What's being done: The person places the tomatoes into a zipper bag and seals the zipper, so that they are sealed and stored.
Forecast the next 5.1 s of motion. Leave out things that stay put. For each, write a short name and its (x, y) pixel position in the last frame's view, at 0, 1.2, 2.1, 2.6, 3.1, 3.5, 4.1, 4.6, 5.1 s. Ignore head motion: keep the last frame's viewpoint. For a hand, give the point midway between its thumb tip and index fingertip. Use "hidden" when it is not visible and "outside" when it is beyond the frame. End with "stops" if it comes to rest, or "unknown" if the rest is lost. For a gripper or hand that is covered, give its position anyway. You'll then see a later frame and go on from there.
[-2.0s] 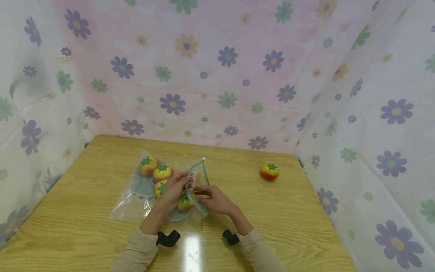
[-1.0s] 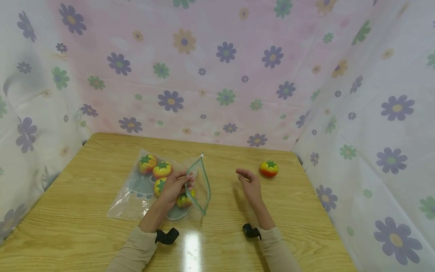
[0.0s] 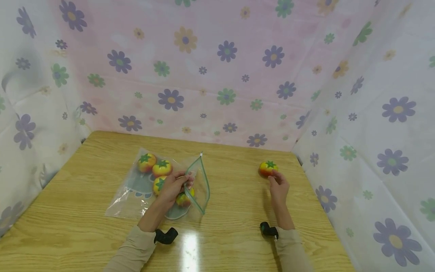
yellow-red toy tomato: (268, 168) (269, 168) (268, 168) (268, 168) (266, 169) (263, 171) (255, 171) (245, 171) (230, 179)
right hand: (275, 174) (276, 167) (275, 167) (275, 167) (274, 169) (272, 170) (262, 169) (251, 170) (237, 179)

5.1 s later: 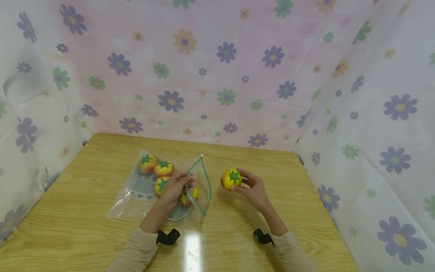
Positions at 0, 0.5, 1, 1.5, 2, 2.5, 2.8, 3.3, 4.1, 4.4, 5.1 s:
yellow-red toy tomato: (231, 180) (219, 191) (212, 195) (208, 194) (205, 194) (202, 193) (201, 191) (197, 195) (189, 201) stops
right hand: (238, 179) (226, 190) (219, 193) (214, 192) (210, 193) (208, 192) (206, 192) (203, 193) (199, 196) (198, 196) (205, 191)

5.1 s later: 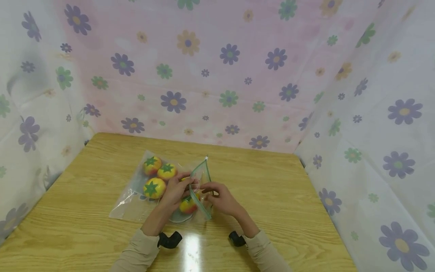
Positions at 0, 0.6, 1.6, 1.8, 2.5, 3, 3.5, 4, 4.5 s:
clear zipper bag with green seal: (164, 188) (165, 189) (175, 199) (175, 197) (178, 196) (183, 195) (189, 190) (198, 173) (192, 162)
yellow-red toy tomato: (190, 203) (190, 203) (192, 215) (190, 213) (190, 213) (195, 209) (198, 205) (191, 181) (203, 170)
left hand: (198, 176) (197, 176) (209, 188) (206, 185) (196, 190) (194, 231) (195, 222) (172, 180) (155, 150)
right hand: (206, 193) (215, 185) (221, 173) (225, 175) (227, 175) (229, 170) (233, 167) (242, 158) (248, 147)

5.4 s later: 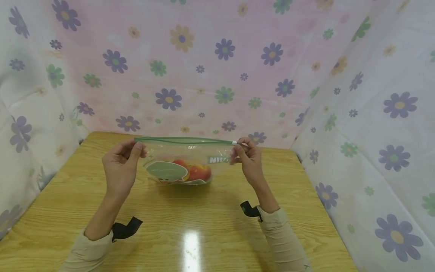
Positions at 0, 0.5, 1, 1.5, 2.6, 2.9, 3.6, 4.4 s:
clear zipper bag with green seal: (185, 162) (185, 161) (184, 162) (182, 162) (179, 170) stops
yellow-red toy tomato: (198, 174) (198, 174) (199, 174) (198, 177) (196, 182) (195, 182) (199, 183) (199, 182)
left hand: (145, 145) (145, 143) (144, 142) (143, 135) (195, 145) (206, 146) (224, 153) (223, 153)
right hand: (241, 146) (241, 145) (238, 146) (236, 147) (229, 152) stops

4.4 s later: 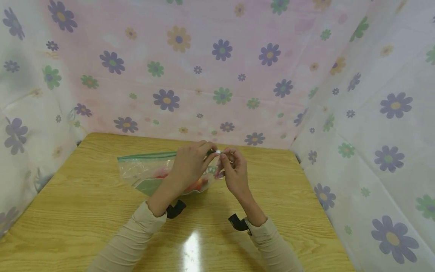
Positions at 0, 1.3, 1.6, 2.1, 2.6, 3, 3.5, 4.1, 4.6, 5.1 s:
clear zipper bag with green seal: (173, 172) (173, 171) (177, 169) (184, 168) (185, 169) (186, 166) stops
left hand: (221, 154) (216, 153) (210, 152) (197, 149) (183, 149) (170, 144) (158, 143) (153, 144) (150, 145) (143, 140)
right hand: (224, 155) (227, 155) (230, 155) (236, 154) (238, 155) (238, 153) (238, 152) (237, 152) (238, 151) (241, 150)

